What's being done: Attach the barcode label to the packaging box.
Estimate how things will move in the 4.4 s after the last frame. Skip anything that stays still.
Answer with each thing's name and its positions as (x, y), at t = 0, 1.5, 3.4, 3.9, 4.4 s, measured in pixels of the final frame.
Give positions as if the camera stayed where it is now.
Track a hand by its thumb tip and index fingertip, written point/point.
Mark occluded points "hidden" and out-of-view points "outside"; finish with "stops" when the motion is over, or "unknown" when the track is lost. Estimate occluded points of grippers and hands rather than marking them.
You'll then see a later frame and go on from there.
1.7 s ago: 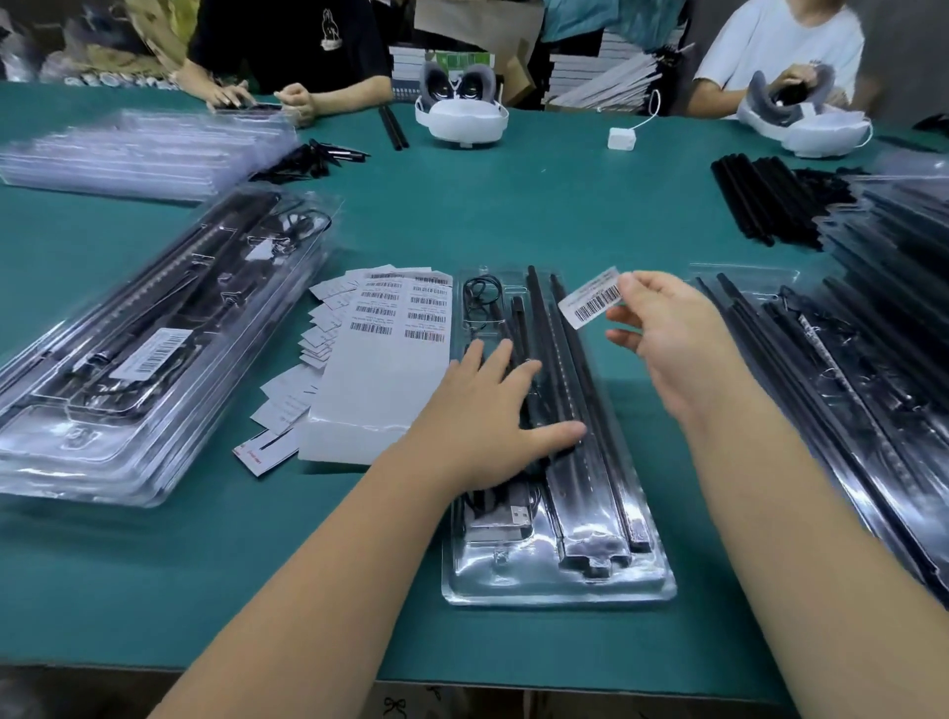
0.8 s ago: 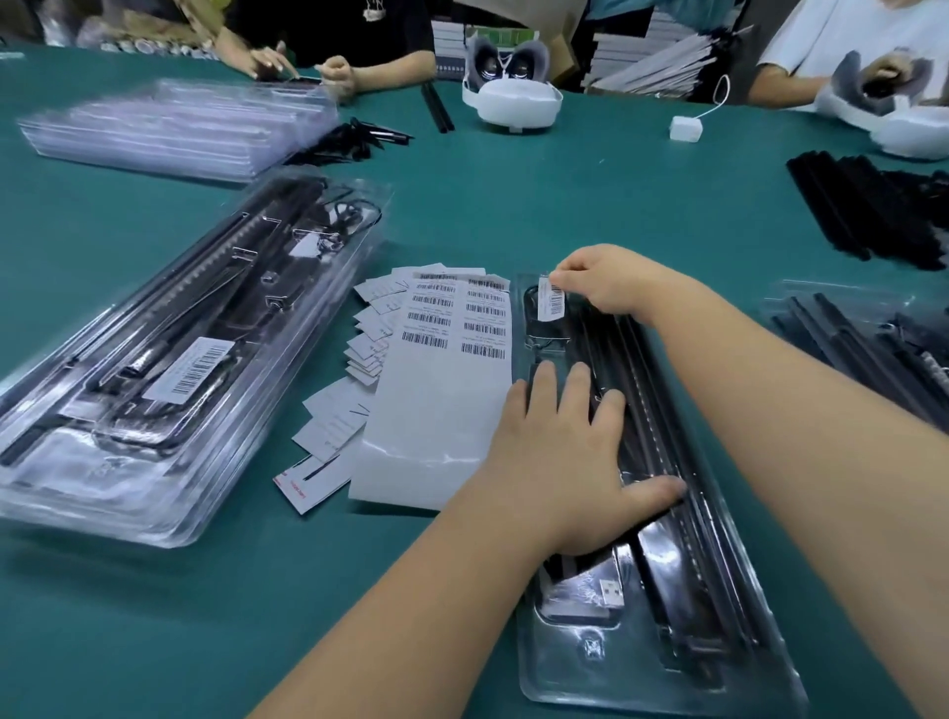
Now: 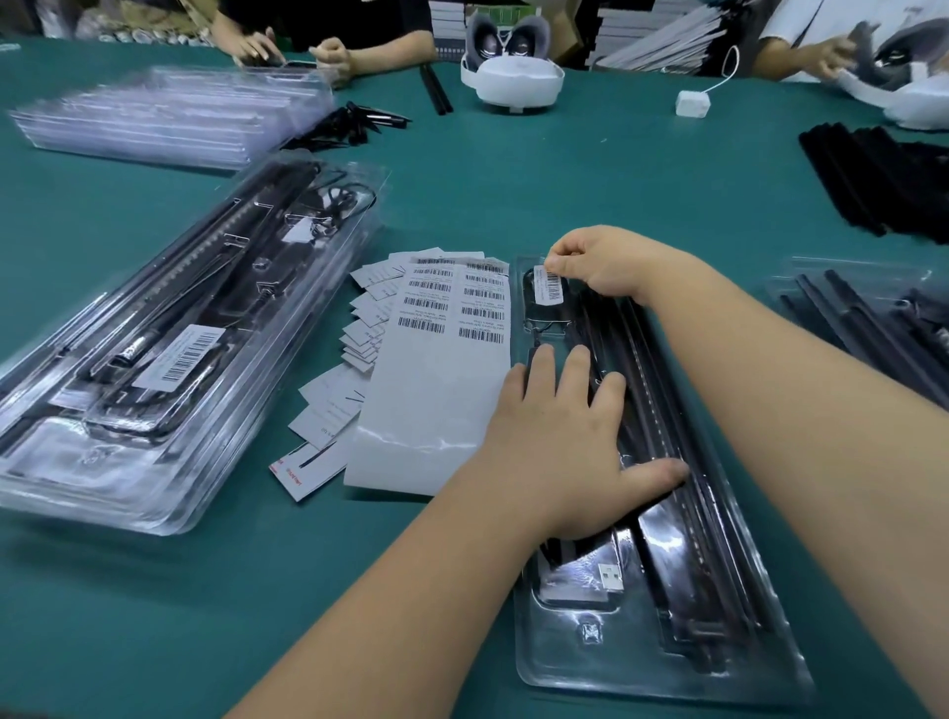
white barcode sticker: (547, 286) (543, 285) hidden hidden (189, 321)
clear plastic blister pack with black rods: (630, 467) (630, 467) hidden hidden (212, 293)
right hand: (542, 259)/(546, 270) (547, 298)/(530, 287) unknown

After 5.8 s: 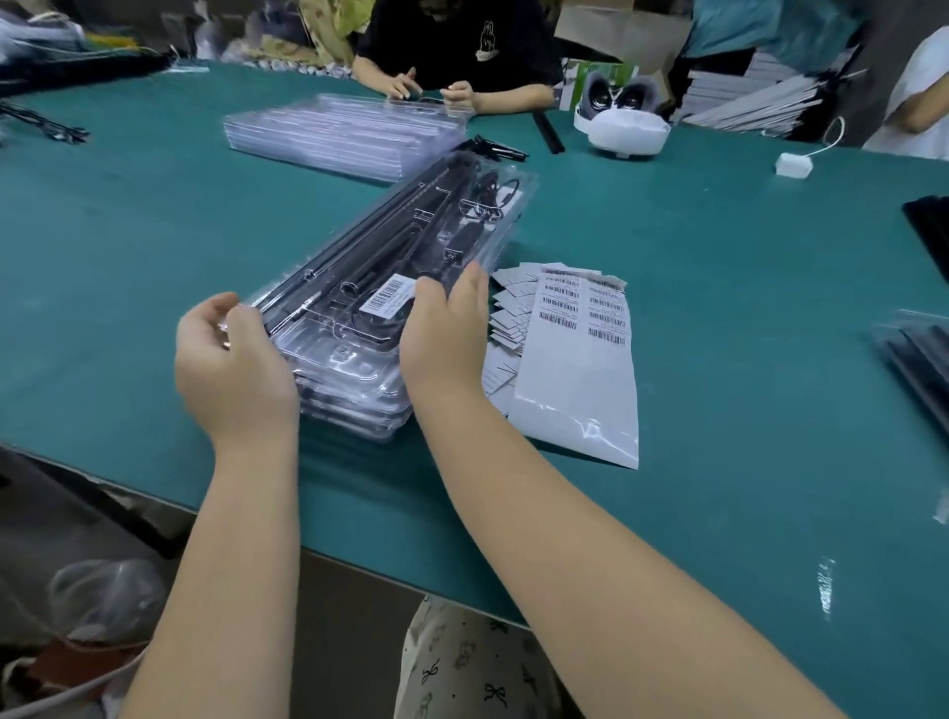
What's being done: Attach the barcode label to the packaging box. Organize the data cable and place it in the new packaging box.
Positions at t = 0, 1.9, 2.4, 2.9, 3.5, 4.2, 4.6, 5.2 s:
white barcode sticker: (389, 297) (410, 293) stops
clear plastic blister pack with black rods: (408, 267) (417, 250) stops
clear plastic blister pack with black rods: (919, 363) hidden hidden outside (728, 349) (720, 346) stops
black USB cable: hidden hidden hidden outside outside outside outside (801, 348)

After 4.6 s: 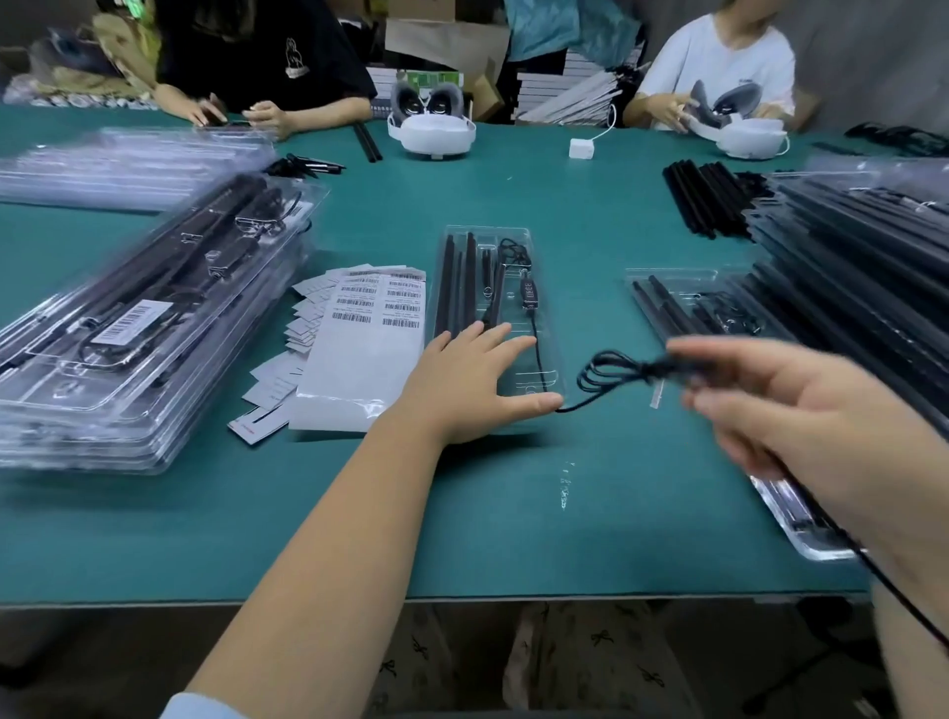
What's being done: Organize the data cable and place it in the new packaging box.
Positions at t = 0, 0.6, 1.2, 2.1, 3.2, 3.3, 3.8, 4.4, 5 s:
black USB cable: (630, 371) (515, 302) (505, 316) (477, 331) (464, 332) (465, 331) (461, 342) (465, 351) (574, 352)
left hand: (556, 398)/(534, 333) (523, 312)/(537, 323) (512, 336)/(534, 325) (511, 317)/(510, 336) (447, 287)/(471, 320) (444, 284)/(468, 312) (448, 282)/(465, 313) (426, 268)/(470, 316) (538, 305)/(542, 283)
right hand: (687, 403)/(667, 352) (538, 302)/(531, 286) (557, 295)/(553, 286) (480, 374)/(491, 366) (489, 377)/(500, 393) (473, 393)/(517, 417) (504, 410)/(502, 384) (473, 394)/(497, 401) (564, 331)/(555, 330)

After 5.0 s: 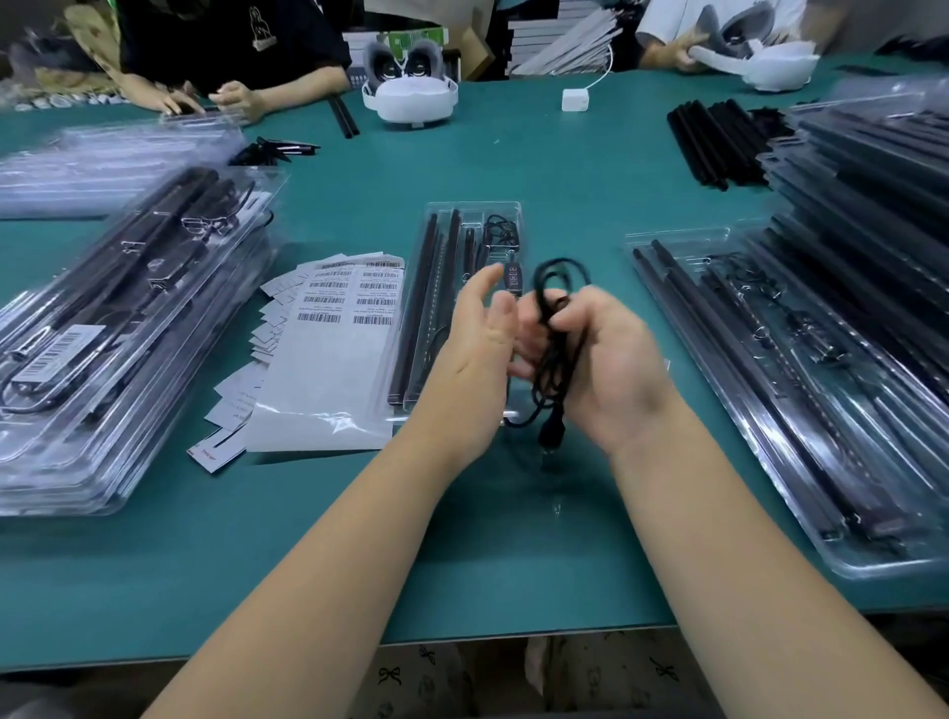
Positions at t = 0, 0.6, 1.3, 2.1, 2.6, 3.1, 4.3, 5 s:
clear plastic blister pack with black rods: (463, 305) (463, 305) (463, 305) (463, 305) (463, 305) (463, 305) (456, 332) (459, 335)
black USB cable: (555, 348) (605, 380) (614, 335) (588, 313) (624, 351) (688, 331) (624, 365) (582, 344)
left hand: (512, 293)/(519, 264) (574, 437)/(571, 396) (581, 374)/(582, 345) (574, 365)/(538, 330) (554, 419)/(543, 360) (537, 407)/(519, 411) (580, 380)/(570, 371) (542, 334)/(554, 348)
right hand: (543, 323)/(529, 325) (637, 286)/(658, 335) (571, 266)/(598, 309) (528, 312)/(534, 304) (594, 289)/(628, 328) (684, 278)/(692, 313) (567, 308)/(604, 338) (541, 351)/(544, 370)

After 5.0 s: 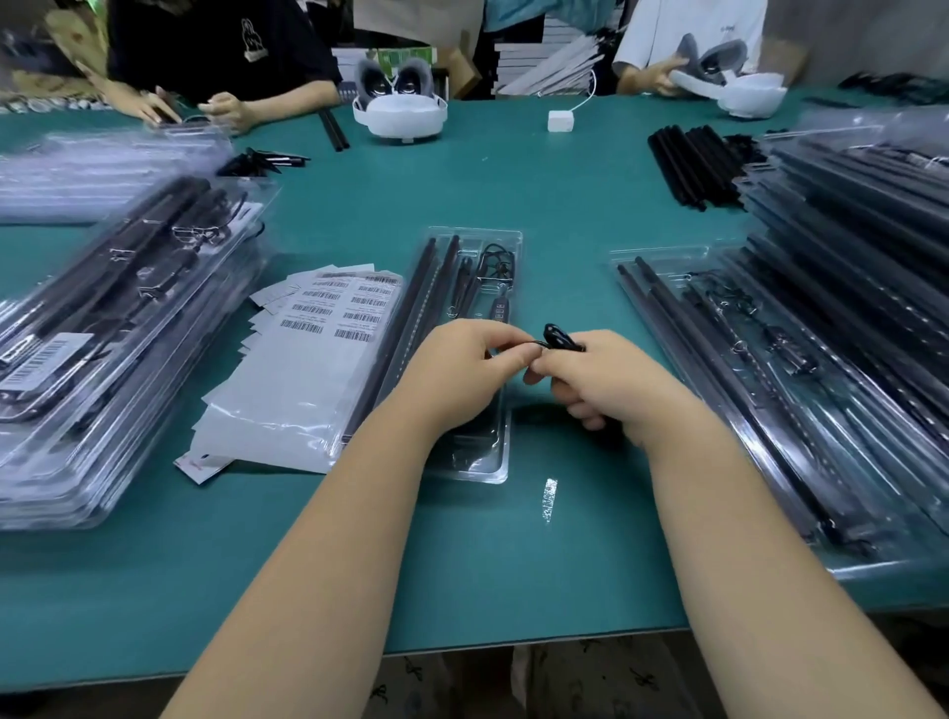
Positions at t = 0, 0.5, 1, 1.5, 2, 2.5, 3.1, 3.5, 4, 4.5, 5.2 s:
clear plastic blister pack with black rods: (449, 341) (449, 341) (459, 353) (473, 354) (471, 351) (471, 349) (462, 348) stops
black USB cable: (571, 356) (550, 341) (573, 356) (578, 356) (560, 350) (536, 386) (525, 389) (525, 397) (534, 387) (527, 386) (521, 392)
left hand: (533, 345)/(544, 359) (512, 356)/(520, 296) (577, 488)/(525, 365) (529, 405)/(515, 341) (533, 396)/(504, 323) (533, 390)/(502, 320) (553, 439)/(506, 363) (538, 420)/(506, 399) (529, 414)/(505, 386) (534, 410)/(502, 394) (526, 405)/(505, 405)
right hand: (531, 362)/(534, 380) (501, 309)/(524, 347) (552, 297)/(560, 314) (587, 297)/(589, 331) (575, 288)/(544, 316) (556, 316)/(547, 348) (555, 338)/(553, 333) (520, 315)/(531, 337) (559, 398)/(557, 403) (537, 384)/(543, 340) (501, 378)/(522, 375)

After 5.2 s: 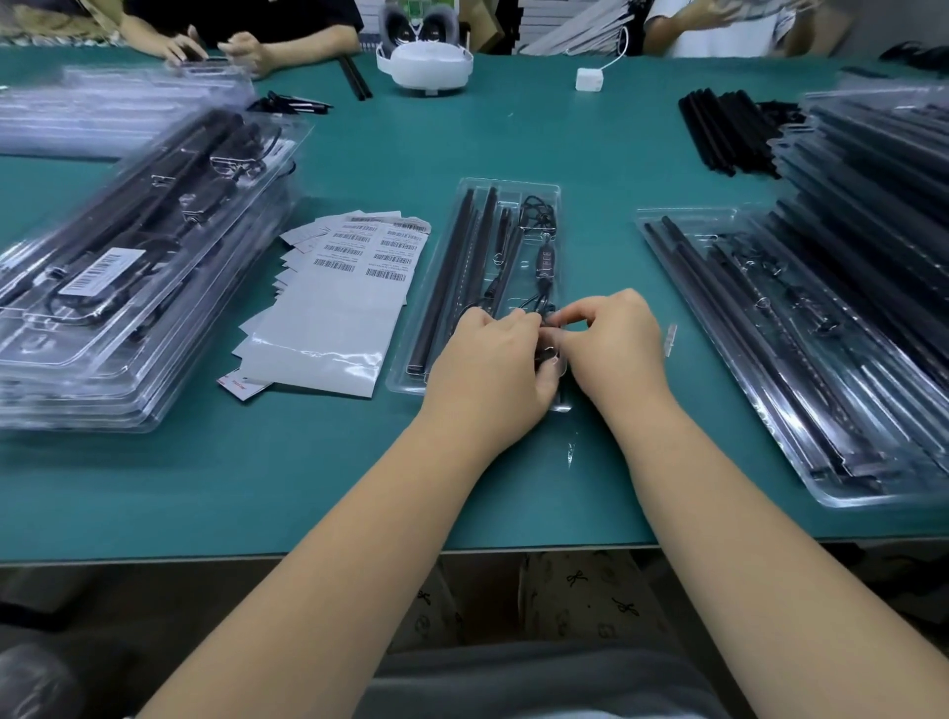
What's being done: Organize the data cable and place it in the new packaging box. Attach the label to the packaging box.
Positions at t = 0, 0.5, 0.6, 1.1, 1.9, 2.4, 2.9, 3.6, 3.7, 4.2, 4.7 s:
clear plastic blister pack with black rods: (492, 283) (492, 283) (492, 283) (492, 283) (492, 283) (492, 283) (492, 283) (492, 283) (492, 283) (492, 283) (513, 294)
small white printed card: hidden hidden hidden hidden hidden hidden hidden (333, 222) (329, 192) (572, 285) (665, 259)
left hand: (555, 345)/(534, 344) (553, 353)/(530, 341) (554, 354)/(533, 341) (573, 399)/(545, 343) (565, 403)/(547, 319) (571, 403)/(537, 324) (360, 287)/(341, 318) (287, 246)/(292, 246) (283, 209)/(268, 192) (540, 301)/(535, 328) (612, 376)/(570, 342)
right hand: (528, 322)/(549, 320) (555, 337)/(561, 331) (554, 335)/(558, 338) (558, 327)/(550, 321) (569, 326)/(558, 291) (576, 331)/(561, 314) (583, 329)/(568, 319) (576, 329)/(566, 321) (576, 327)/(564, 314) (587, 328)/(550, 263) (713, 267)/(628, 256)

